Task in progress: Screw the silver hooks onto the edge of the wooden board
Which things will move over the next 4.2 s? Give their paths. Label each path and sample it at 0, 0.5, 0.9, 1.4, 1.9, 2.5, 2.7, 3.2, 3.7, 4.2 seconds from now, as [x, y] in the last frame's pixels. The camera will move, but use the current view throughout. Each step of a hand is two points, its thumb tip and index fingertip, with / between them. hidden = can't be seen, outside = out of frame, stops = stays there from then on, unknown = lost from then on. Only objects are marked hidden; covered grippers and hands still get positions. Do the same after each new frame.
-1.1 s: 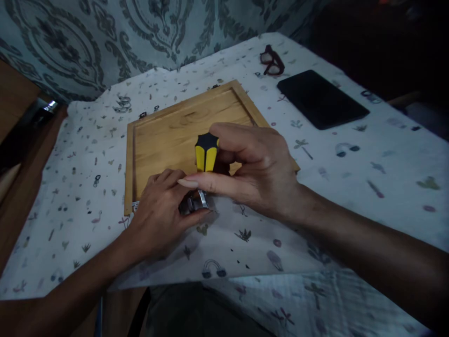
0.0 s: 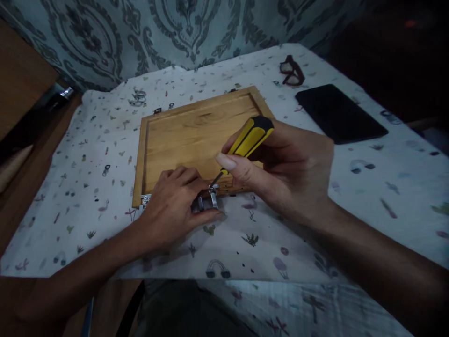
yellow and black screwdriver: [240, 149] [236, 155] [215, 149] [194, 155] [191, 155] [210, 155] [205, 162] [204, 162] [200, 162] [202, 167]
right hand: [212, 162]/[231, 167] [208, 176]/[229, 175] [192, 169]/[207, 157] [184, 140]/[185, 133] [190, 113]/[172, 124] [231, 110]/[207, 109] [220, 131]/[219, 126] [218, 143]/[206, 123] [219, 142]/[197, 118] [214, 160]/[212, 129]

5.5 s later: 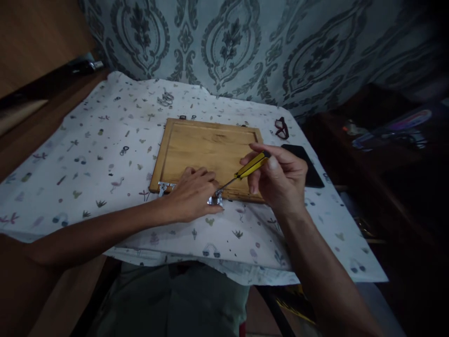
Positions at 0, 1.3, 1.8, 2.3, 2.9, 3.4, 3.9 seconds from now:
right hand: [265, 159]/[253, 148] [247, 169]/[245, 161] [248, 170]/[243, 155] [245, 173]/[241, 161] [243, 173]/[250, 165] [243, 172]/[247, 167] [248, 173]/[249, 167]

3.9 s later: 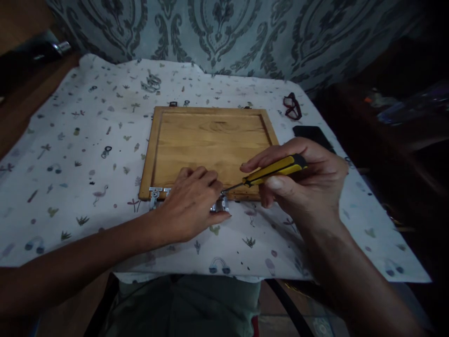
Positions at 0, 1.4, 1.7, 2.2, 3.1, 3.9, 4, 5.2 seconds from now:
right hand: [266, 178]/[265, 167] [272, 173]/[260, 143] [261, 177]/[272, 169] [265, 177]/[266, 170] [261, 178]/[257, 151] [250, 179]/[256, 166] [249, 179]/[254, 166] [257, 170]/[258, 164]

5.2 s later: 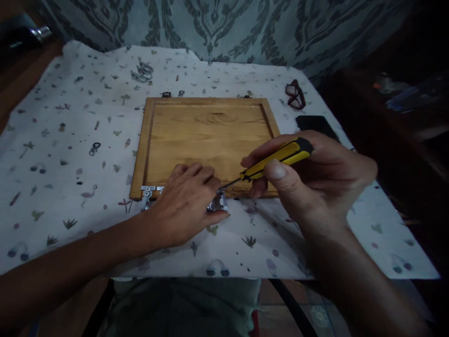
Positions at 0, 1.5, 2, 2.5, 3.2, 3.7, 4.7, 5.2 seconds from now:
yellow and black screwdriver: [261, 168] [262, 171] [263, 173] [263, 174] [263, 174] [283, 164] [273, 140] [258, 143]
right hand: [257, 165]/[258, 158] [243, 174]/[260, 171] [256, 174]/[261, 165] [263, 179]/[259, 152] [252, 172]/[256, 170] [301, 145]/[285, 144] [306, 102]/[285, 122] [274, 115]/[275, 123]

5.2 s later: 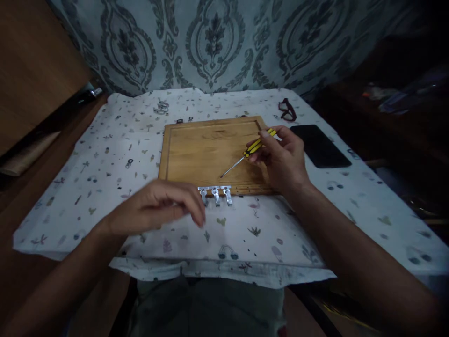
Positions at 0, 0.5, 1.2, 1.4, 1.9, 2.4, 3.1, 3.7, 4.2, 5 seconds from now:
yellow and black screwdriver: [251, 150] [237, 161] [236, 169] [236, 166] [238, 166] [238, 166] [237, 166] [237, 166] [228, 157] [228, 158]
silver hook: hidden hidden hidden hidden hidden hidden hidden [156, 107] [183, 129] [223, 162]
left hand: [198, 210]/[200, 229] [163, 157]/[166, 158] [162, 135]/[161, 134] [161, 126]/[158, 123] [161, 116]/[155, 111] unknown
right hand: [257, 130]/[262, 135] [241, 150]/[246, 150] [240, 156]/[241, 160] [240, 153]/[240, 159] [242, 151]/[241, 159] [243, 151]/[242, 158] [243, 152]/[241, 159] [238, 161]/[238, 163] [238, 155]/[235, 155] [230, 169]/[227, 171]

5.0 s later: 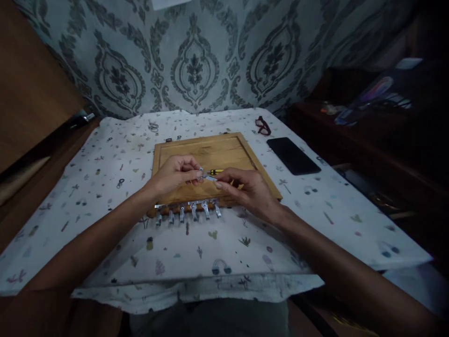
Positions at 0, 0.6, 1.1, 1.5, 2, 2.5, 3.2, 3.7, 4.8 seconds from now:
silver hook: [208, 177] [230, 202] [228, 203] [227, 202] [228, 203] stops
left hand: [206, 175]/[199, 174] [213, 188]/[219, 193] [209, 191]/[218, 201] [208, 194]/[219, 204] [209, 194]/[219, 204] [207, 198]/[218, 207] [207, 205]/[218, 207] [209, 208]/[218, 207] [212, 203]/[223, 201]
right hand: [214, 184]/[213, 185] [233, 207]/[237, 220] [227, 209]/[232, 220] [227, 210]/[231, 220] [226, 209]/[232, 220] [226, 210]/[231, 221] [229, 210]/[232, 222] [232, 214]/[230, 218] [243, 219]/[235, 226]

